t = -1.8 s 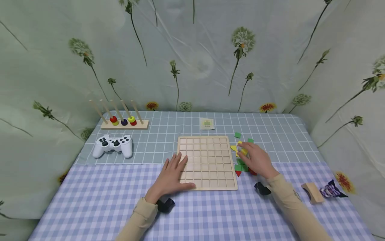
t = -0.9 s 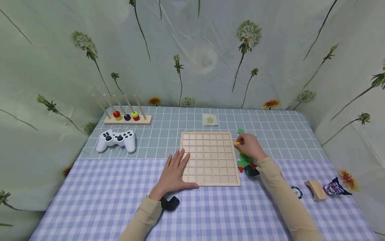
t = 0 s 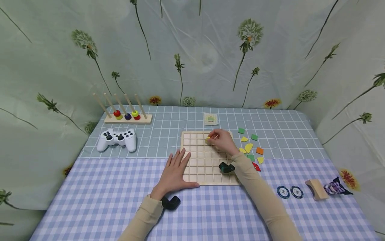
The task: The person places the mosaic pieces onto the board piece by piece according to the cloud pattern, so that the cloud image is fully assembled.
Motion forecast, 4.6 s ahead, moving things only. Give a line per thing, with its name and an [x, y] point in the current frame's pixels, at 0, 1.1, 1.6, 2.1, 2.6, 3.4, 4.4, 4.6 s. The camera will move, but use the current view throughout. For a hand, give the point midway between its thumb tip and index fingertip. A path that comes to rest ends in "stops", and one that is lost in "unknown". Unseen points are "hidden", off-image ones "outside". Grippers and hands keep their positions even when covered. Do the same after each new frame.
yellow quarter-circle tile: [208, 139] [201, 142] stops
orange square tile: [260, 151] [260, 151] [260, 151] [260, 150] [260, 150] [237, 141] [207, 142] [207, 142]
right hand: [206, 139] [199, 141] [201, 141] [239, 139] [258, 151] [235, 143] [207, 141] [207, 141]

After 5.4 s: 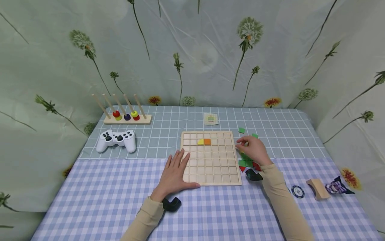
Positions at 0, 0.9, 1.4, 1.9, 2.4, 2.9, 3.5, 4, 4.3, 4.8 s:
yellow quarter-circle tile: hidden [242, 150] [244, 150] [233, 143] [217, 140] [214, 142] stops
right hand: [235, 145] [240, 151] [242, 152] [231, 145] [214, 141] [213, 141] [223, 142] [248, 143] [251, 145] [250, 147]

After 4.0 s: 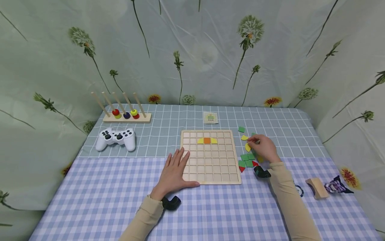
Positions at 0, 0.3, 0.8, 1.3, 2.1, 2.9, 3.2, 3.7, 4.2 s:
yellow quarter-circle tile: [249, 144] [249, 144] [250, 145] [248, 143] [198, 147] [193, 148] stops
right hand: [248, 143] [251, 145] [250, 146] [246, 144] [197, 145] [193, 148] [204, 144] [234, 130] [242, 131]

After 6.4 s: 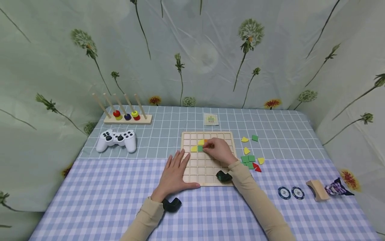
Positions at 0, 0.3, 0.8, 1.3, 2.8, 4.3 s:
green square tile: [254, 138] [254, 138] [254, 138] [255, 138] [210, 148] [208, 148]
right hand: [201, 150] [219, 143] [252, 134] [255, 138] [211, 149] [245, 154]

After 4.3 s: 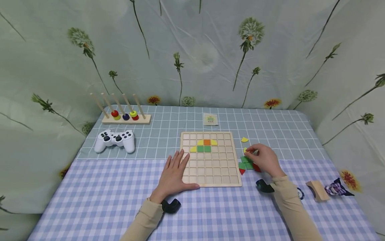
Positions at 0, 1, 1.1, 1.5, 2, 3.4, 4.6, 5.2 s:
green square tile: [245, 159] [245, 159] [245, 159] [245, 159] [221, 150] [215, 149] stops
right hand: [245, 154] [244, 161] [244, 161] [244, 161] [221, 151] [220, 151] [263, 163] [262, 159]

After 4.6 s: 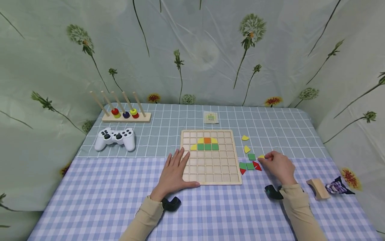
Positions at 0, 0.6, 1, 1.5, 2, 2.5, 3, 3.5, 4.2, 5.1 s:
yellow quarter-circle tile: [262, 157] [262, 155] [252, 151] [231, 148] [222, 146] [222, 147] [222, 147] [222, 147] [222, 147] hidden
yellow quarter-circle tile: [245, 138] [245, 138] [245, 138] [245, 138] [245, 138] [245, 138] [245, 138] [244, 139] [244, 142] [207, 145]
right hand: [264, 162] [262, 158] [252, 152] [229, 149] [221, 147] [222, 148] [228, 148] [244, 137] [244, 142] [206, 148]

